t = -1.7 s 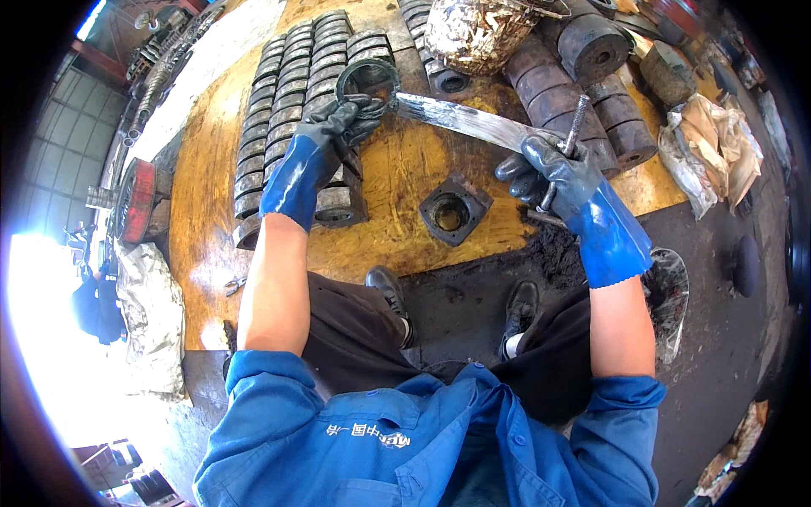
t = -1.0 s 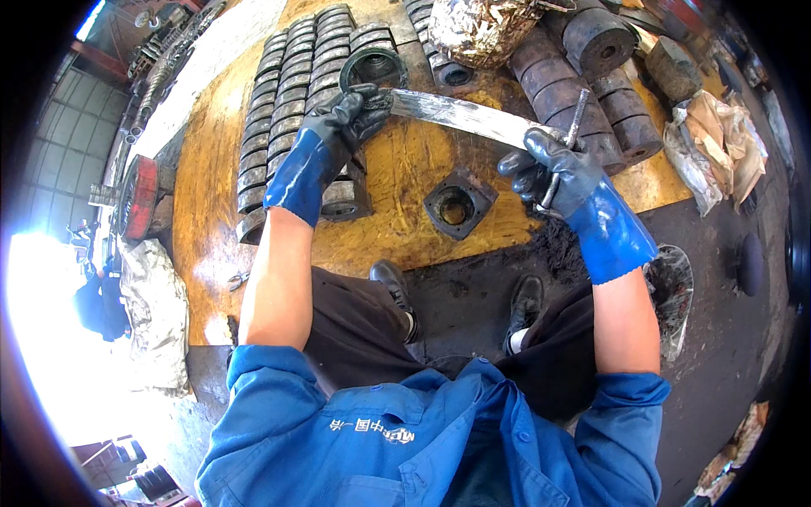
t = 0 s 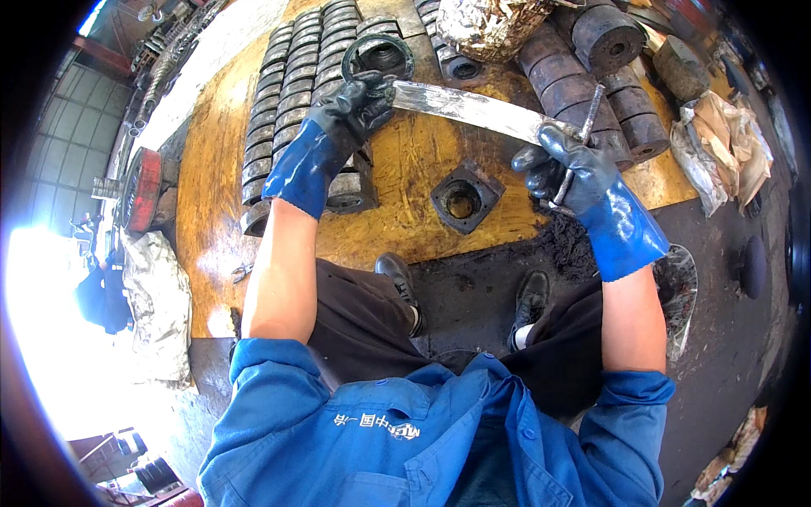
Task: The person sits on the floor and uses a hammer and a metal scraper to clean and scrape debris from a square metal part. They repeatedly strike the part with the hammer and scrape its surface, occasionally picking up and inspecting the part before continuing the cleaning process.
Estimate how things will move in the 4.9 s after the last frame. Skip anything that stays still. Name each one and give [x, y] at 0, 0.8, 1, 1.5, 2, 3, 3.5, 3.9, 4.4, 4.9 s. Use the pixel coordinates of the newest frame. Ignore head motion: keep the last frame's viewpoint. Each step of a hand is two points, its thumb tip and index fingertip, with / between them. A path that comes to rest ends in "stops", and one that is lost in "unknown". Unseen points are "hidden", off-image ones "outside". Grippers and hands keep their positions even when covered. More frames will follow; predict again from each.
long metal scraper with T-handle: [489, 113] [473, 122] [481, 126] [495, 98] [519, 75] [493, 105] [677, 65] [706, 316] [647, 356] [656, 366]
greasy dark seal ring: [378, 61] [379, 68] [386, 60] [364, 60] [359, 66] [397, 106] [389, 92] [380, 94] [382, 101] [388, 114]
left hand: [360, 81]/[375, 76] [366, 91]/[378, 81] [357, 84]/[372, 76] [349, 79]/[365, 71] [340, 89]/[362, 78] [379, 117]/[385, 104] [360, 106]/[361, 94] [367, 113]/[371, 103] [368, 107]/[373, 98] [379, 108]/[388, 100]
right hand: [546, 130]/[530, 136] [529, 133]/[516, 142] [533, 134]/[517, 141] [559, 122]/[539, 127] [581, 108]/[558, 111] [550, 122]/[521, 128] [717, 138]/[700, 128] [717, 340]/[714, 325] [638, 392]/[643, 377] [655, 400]/[650, 388]

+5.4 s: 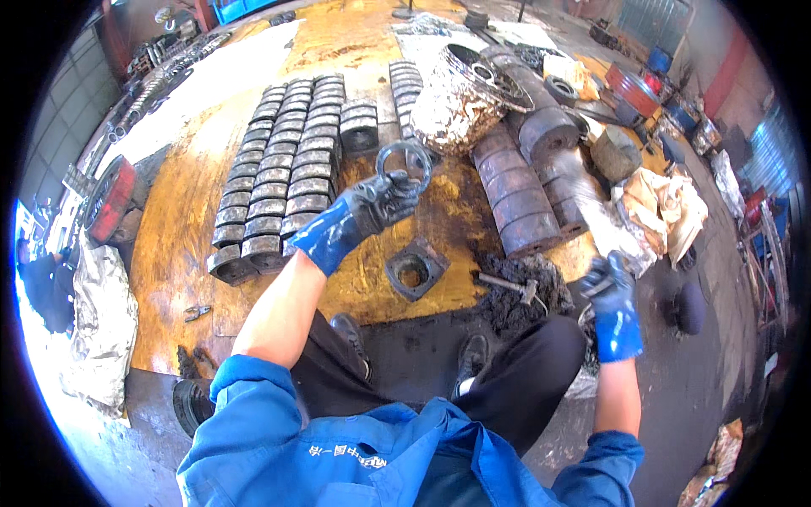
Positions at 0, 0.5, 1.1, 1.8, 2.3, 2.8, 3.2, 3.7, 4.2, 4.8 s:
long metal scraper with T-handle: [596, 218] [452, 203] [443, 206] [442, 217] [435, 229] [437, 230] [443, 221] [451, 224] [445, 218] [464, 192]
greasy dark seal ring: [403, 166] [385, 178] [406, 185] [385, 189] [386, 210] [389, 218] [387, 208] [380, 198] [379, 179] [372, 162]
left hand: [382, 174]/[398, 174] [369, 187]/[387, 191] [388, 215]/[384, 198] [380, 190]/[378, 200] [379, 208]/[370, 216] [381, 215]/[373, 219] [380, 203]/[375, 210] [370, 194]/[366, 200] [370, 181]/[373, 187] [358, 169]/[365, 171]
right hand: [612, 256]/[599, 261] [492, 215]/[477, 225] [478, 215]/[462, 221] [473, 248]/[470, 226] [483, 261]/[461, 235] [479, 254]/[464, 233] [481, 254]/[471, 223] [476, 249]/[471, 229] [459, 245]/[455, 231] [488, 223]/[479, 218]

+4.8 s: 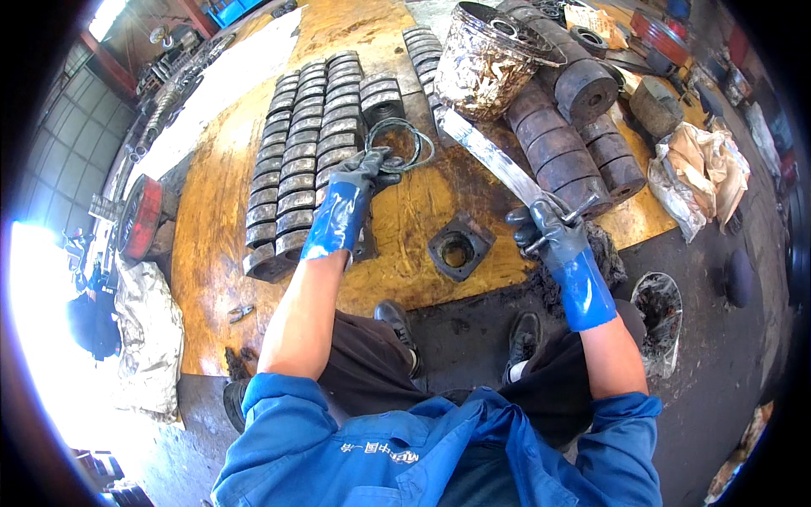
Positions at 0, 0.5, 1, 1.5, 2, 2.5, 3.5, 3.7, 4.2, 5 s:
long metal scraper with T-handle: [504, 167] [491, 181] [544, 160] [708, 260] [692, 315] [544, 252] [484, 280] [469, 278] [505, 246] [496, 273]
greasy dark seal ring: [395, 144] [439, 157] [497, 114] [692, 221] hidden hidden hidden hidden hidden hidden
left hand: [381, 155]/[390, 155] [429, 170]/[434, 166] [430, 157]/[433, 145] [408, 166]/[419, 156] [395, 168]/[403, 164] [421, 174]/[424, 164] [415, 158]/[409, 148] [406, 160]/[400, 148] [434, 235]/[424, 231] [457, 283]/[452, 282]
right hand: [536, 203]/[524, 196] [524, 198]/[507, 198] [576, 181]/[553, 179] [723, 291]/[713, 291] [706, 317]/[695, 323] [546, 255]/[542, 248] [507, 282]/[491, 280] [484, 275]/[471, 273] [520, 257]/[511, 246] [516, 300]/[503, 282]

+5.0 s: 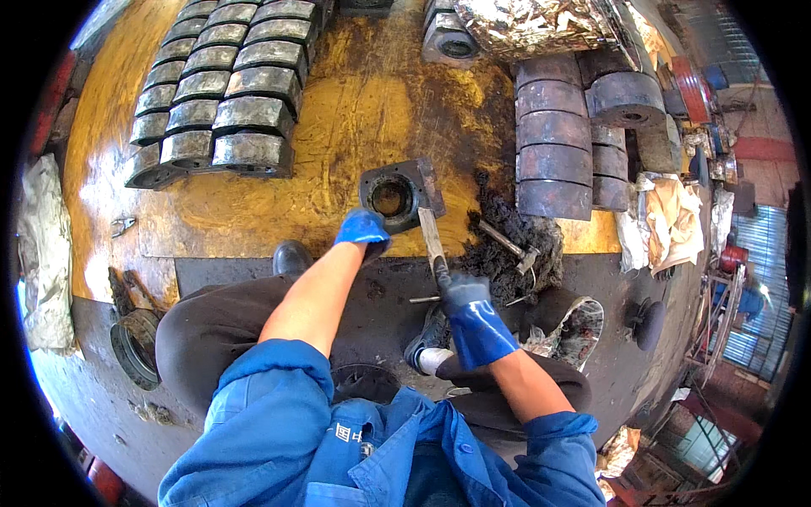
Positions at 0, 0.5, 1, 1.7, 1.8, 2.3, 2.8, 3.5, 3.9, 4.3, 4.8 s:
long metal scraper with T-handle: [433, 245] [417, 214] [416, 229] [433, 233] [437, 211] [431, 227] [437, 205] [427, 187] [435, 222] [433, 213] [442, 236]
square metal housing with round bore: [398, 195] [388, 191] [388, 193] [392, 194] [391, 192] [383, 194] [388, 192] [377, 188] [382, 191] stops
left hand: [377, 234]/[371, 229] [374, 213]/[365, 215] [374, 217]/[361, 215] [371, 209]/[360, 214] [373, 212]/[362, 217] [367, 213]/[357, 215] [368, 211]/[361, 214] [371, 212]/[364, 216] [361, 213]/[352, 214] [368, 210]/[360, 216] [365, 212]/[363, 216]
right hand: [449, 286]/[438, 259] [431, 253]/[430, 233] [431, 259]/[432, 242] [451, 273]/[443, 248] [450, 252]/[445, 234] [457, 264]/[447, 245] [457, 236]/[448, 217] [449, 220]/[451, 217] [459, 255]/[451, 234] [458, 251]/[455, 235] [466, 280]/[457, 260]

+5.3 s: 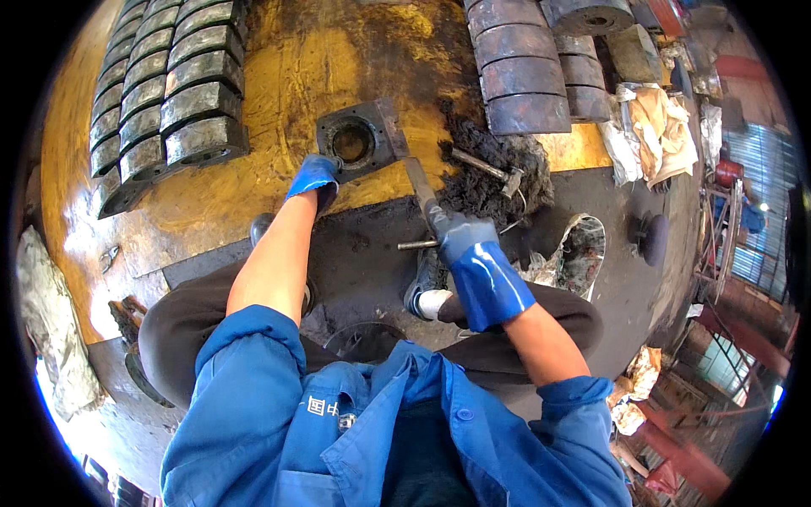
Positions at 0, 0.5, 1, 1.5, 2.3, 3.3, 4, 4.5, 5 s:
long metal scraper with T-handle: [422, 193] [407, 170] [412, 155] [408, 148] [447, 155] [423, 189] [417, 143] [577, 184] [519, 209]
left hand: [341, 165]/[338, 171] [334, 167]/[329, 172] [343, 163]/[337, 170] [344, 156]/[343, 167] [337, 156]/[336, 169] [320, 158]/[330, 166] [317, 157]/[329, 163] [312, 156]/[312, 164] [312, 161]/[309, 175]
right hand: [447, 226]/[437, 204] [436, 213]/[427, 191] [436, 191]/[427, 175] [437, 172]/[430, 161] [467, 156]/[468, 172] [441, 194]/[436, 196] [433, 143]/[423, 150] [587, 192]/[571, 193] [524, 212]/[509, 206]

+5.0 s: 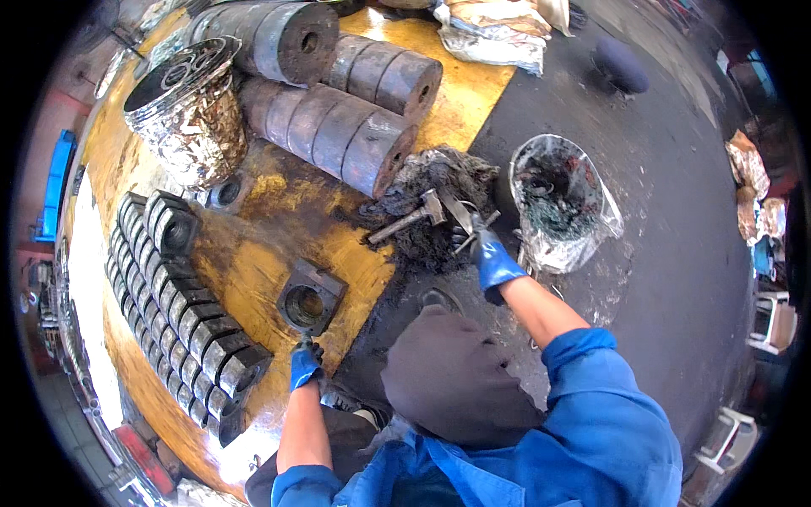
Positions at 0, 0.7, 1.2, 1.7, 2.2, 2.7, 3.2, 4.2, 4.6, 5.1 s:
bent wire hook: [469, 205] [469, 205] [431, 218] [391, 232] [351, 247] [345, 253] [355, 252] [351, 256] [357, 248] [351, 269]
left hand: [303, 333]/[312, 340] [331, 327]/[330, 328] [328, 332]/[326, 331] [322, 328]/[326, 331] [311, 324]/[322, 327] stops
right hand: [472, 212]/[458, 220] [494, 229]/[501, 222] [489, 209]/[494, 208] [449, 170]/[452, 167] [384, 241]/[386, 239] [370, 254]/[372, 250] [375, 266]/[377, 264] [377, 273]/[378, 269] [386, 271]/[387, 263] [372, 283]/[373, 275]

